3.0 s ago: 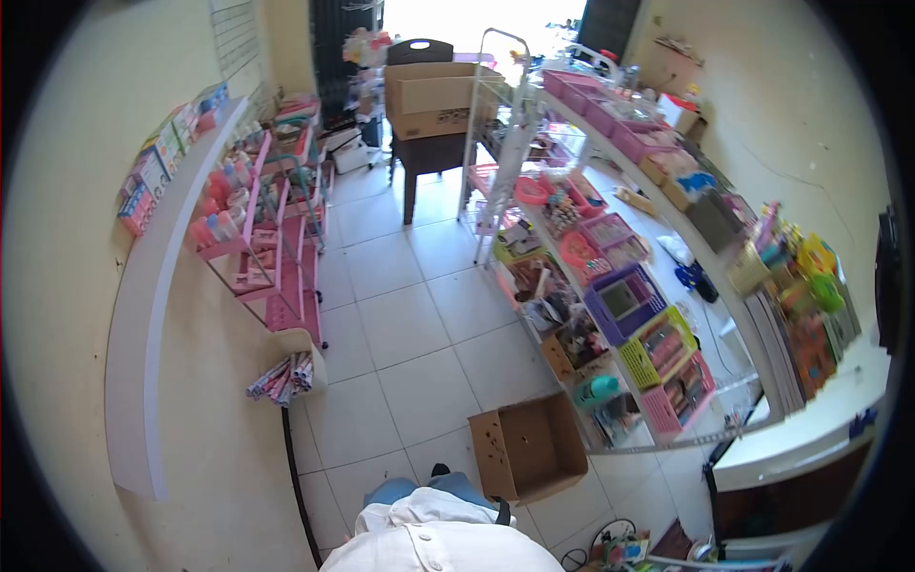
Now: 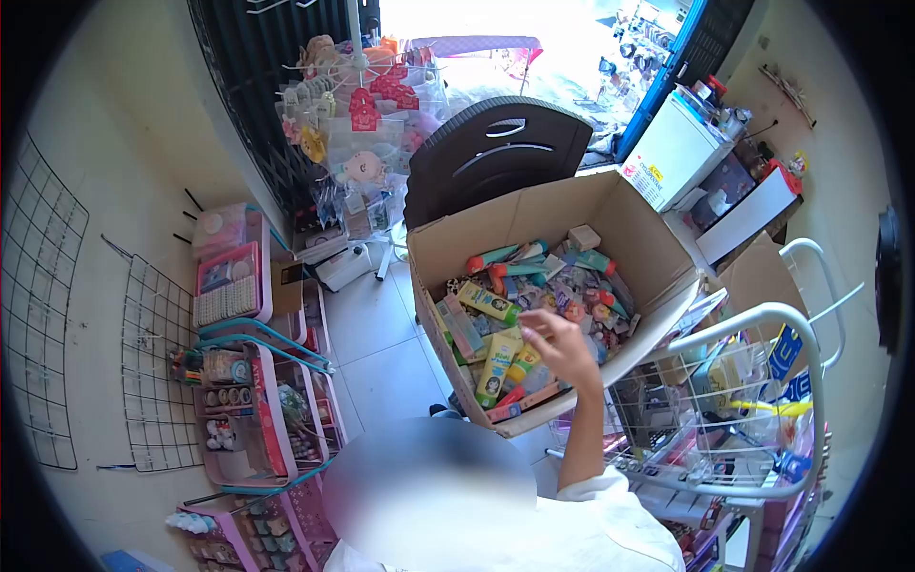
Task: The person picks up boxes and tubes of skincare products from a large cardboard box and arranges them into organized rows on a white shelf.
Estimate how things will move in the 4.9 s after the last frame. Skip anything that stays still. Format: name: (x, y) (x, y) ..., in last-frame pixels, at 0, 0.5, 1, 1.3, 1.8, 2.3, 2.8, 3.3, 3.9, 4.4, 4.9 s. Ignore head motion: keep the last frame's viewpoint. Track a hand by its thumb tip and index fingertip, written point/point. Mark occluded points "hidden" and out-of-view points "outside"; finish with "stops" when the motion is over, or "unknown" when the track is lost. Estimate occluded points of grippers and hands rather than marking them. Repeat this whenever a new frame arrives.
yellow kiwi tube with green cap: (496, 369) (496, 369) (496, 369) (496, 369) (496, 369) (496, 369) (497, 382) (504, 342) (460, 260) (472, 270) (478, 354)
yellow kiwi tube with green cap: hidden hidden hidden hidden hidden hidden (542, 314) (540, 305) (549, 275) (561, 266) (535, 317)
right hand: (526, 329)/(522, 314) (503, 305)/(506, 295) (516, 319)/(509, 309) (520, 338)/(508, 339) (519, 336)/(519, 328) (512, 340)/(511, 331) (551, 296)/(550, 290) (535, 283)/(536, 291) (555, 261)/(557, 254) (566, 254)/(568, 250) (544, 293)/(540, 289)

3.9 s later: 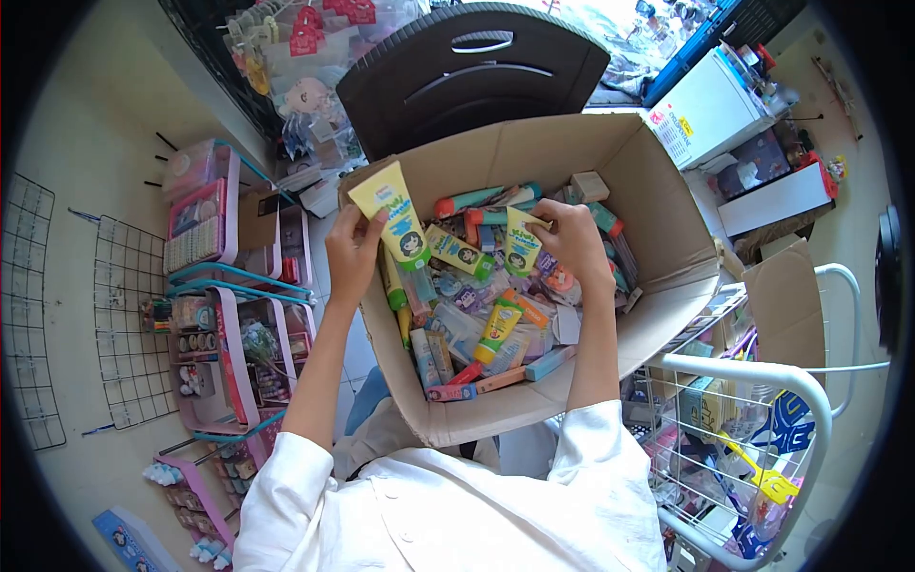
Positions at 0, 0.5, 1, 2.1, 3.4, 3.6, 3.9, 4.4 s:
yellow kiwi tube with green cap: (393, 217) (412, 230) (434, 320) (438, 306) hidden hidden hidden hidden
yellow kiwi tube with green cap: (522, 242) (539, 233) (500, 290) (550, 252) hidden hidden hidden hidden
left hand: (387, 213)/(379, 209) (409, 230)/(395, 225) (422, 309)/(418, 298) (461, 383)/(448, 362) outside outside outside outside
right hand: (532, 224)/(537, 216) (548, 218)/(551, 212) (514, 263)/(511, 256) (485, 261)/(474, 243) outside outside outside outside

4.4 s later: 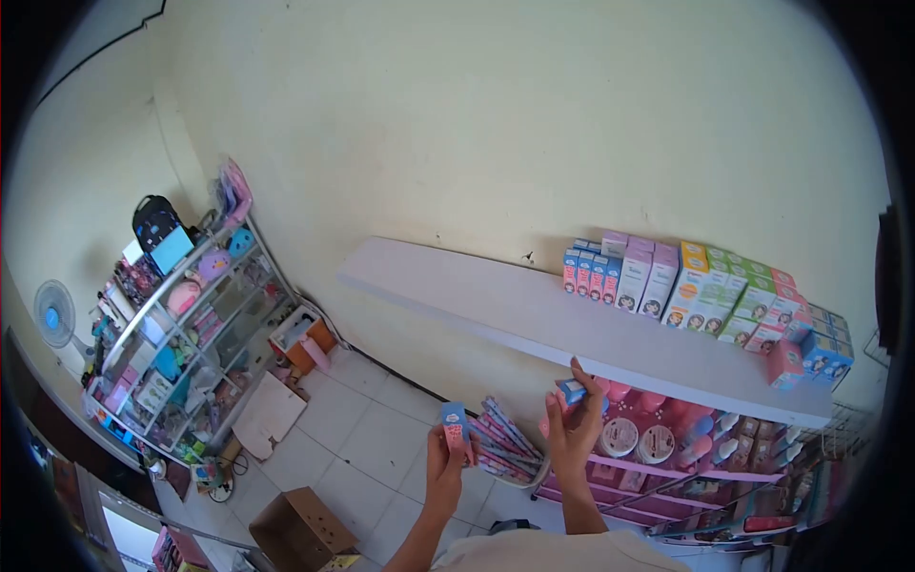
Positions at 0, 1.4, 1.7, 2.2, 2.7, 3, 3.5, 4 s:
small blue and pink carton: (456, 432) (551, 251) (556, 253) (559, 249) stops
small blue and pink carton: (563, 405) (544, 285) (554, 275) (560, 269) stops
left hand: (460, 439)/(458, 427) (544, 263)/(547, 242) (544, 267)/(548, 247) (546, 273)/(552, 250) (549, 273)/(554, 253) (519, 281)/(525, 255) (712, 473)/(722, 459) unknown
right hand: (551, 398)/(577, 371) (536, 289)/(552, 288) (542, 284)/(557, 288) (552, 286)/(560, 286) (551, 295)/(559, 297) (610, 379)/(619, 376) outside unknown

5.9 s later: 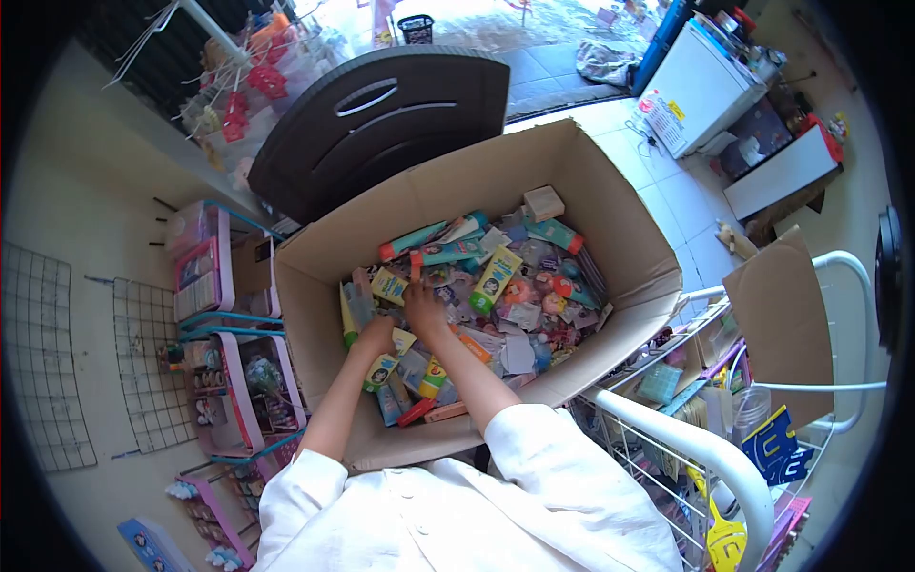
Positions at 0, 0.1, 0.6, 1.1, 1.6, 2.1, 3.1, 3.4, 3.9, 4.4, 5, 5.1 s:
yellow kiwi tube with green cap: (392, 289) (391, 287) (380, 304) (228, 550) outside outside hidden hidden hidden hidden hidden hidden
yellow kiwi tube with green cap: (386, 362) (385, 361) (299, 376) outside outside outside hidden hidden hidden hidden hidden hidden
left hand: (392, 359)/(395, 328) (389, 358)/(395, 328) (310, 369)/(295, 361) outside outside outside unknown
right hand: (412, 301)/(413, 285) (411, 302)/(414, 287) (383, 306)/(391, 291) (261, 552)/(239, 528) outside outside outside outside outside outside stops

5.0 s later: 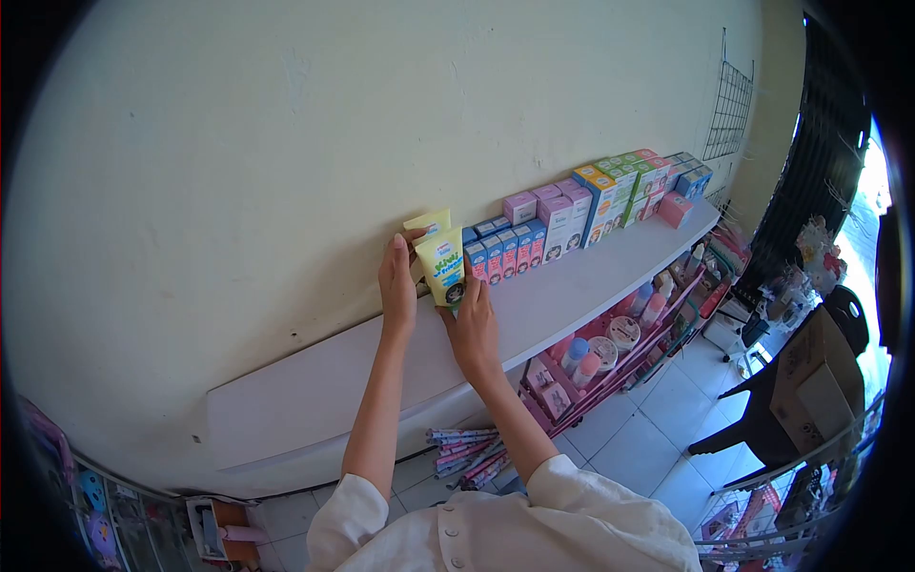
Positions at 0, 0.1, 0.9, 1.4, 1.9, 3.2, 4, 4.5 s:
yellow kiwi tube with green cap: hidden hidden hidden hidden hidden (836, 385) (817, 404) (849, 361)
yellow kiwi tube with green cap: hidden hidden hidden hidden hidden (820, 337) (786, 354) (805, 349)
left hand: (395, 236)/(425, 232) (396, 238)/(424, 233) (534, 318)/(527, 311) (704, 387)/(706, 375) (751, 405)/(752, 396) (831, 348)/(829, 348) (791, 362)/(788, 357) (810, 346)/(805, 345)
right hand: (444, 308)/(467, 282) (443, 308)/(466, 282) (583, 329)/(594, 323) (723, 425)/(725, 426) (768, 459)/(768, 462) (843, 371)/(845, 372) (815, 398)/(819, 412) (844, 363)/(849, 368)

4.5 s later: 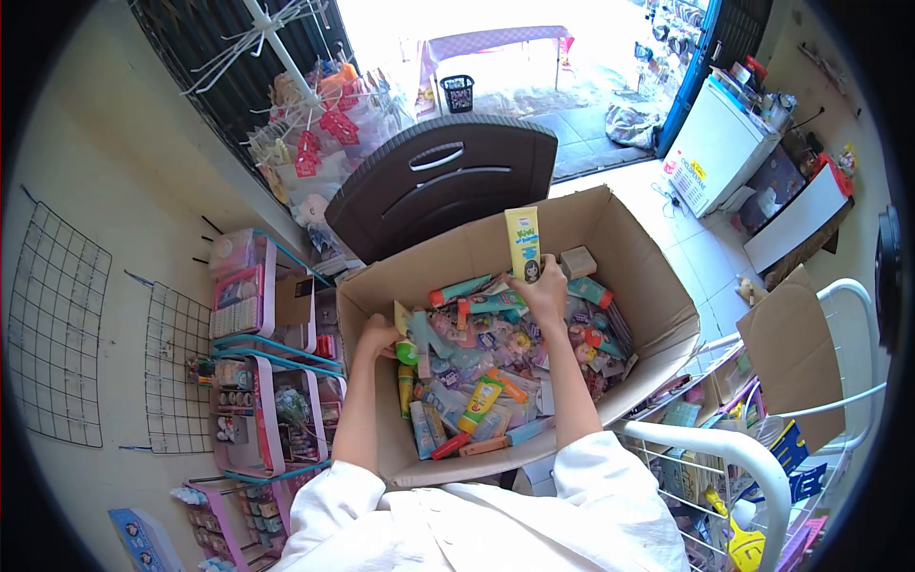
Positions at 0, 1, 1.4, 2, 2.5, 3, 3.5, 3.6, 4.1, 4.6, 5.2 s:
yellow kiwi tube with green cap: (525, 249) (274, 441) outside hidden hidden hidden hidden hidden hidden hidden hidden
yellow kiwi tube with green cap: (403, 333) (273, 450) outside hidden hidden hidden hidden hidden hidden hidden hidden
left hand: (398, 340)/(392, 339) (307, 488)/(266, 447) outside unknown
right hand: (511, 279)/(540, 260) (291, 482)/(296, 446) outside unknown

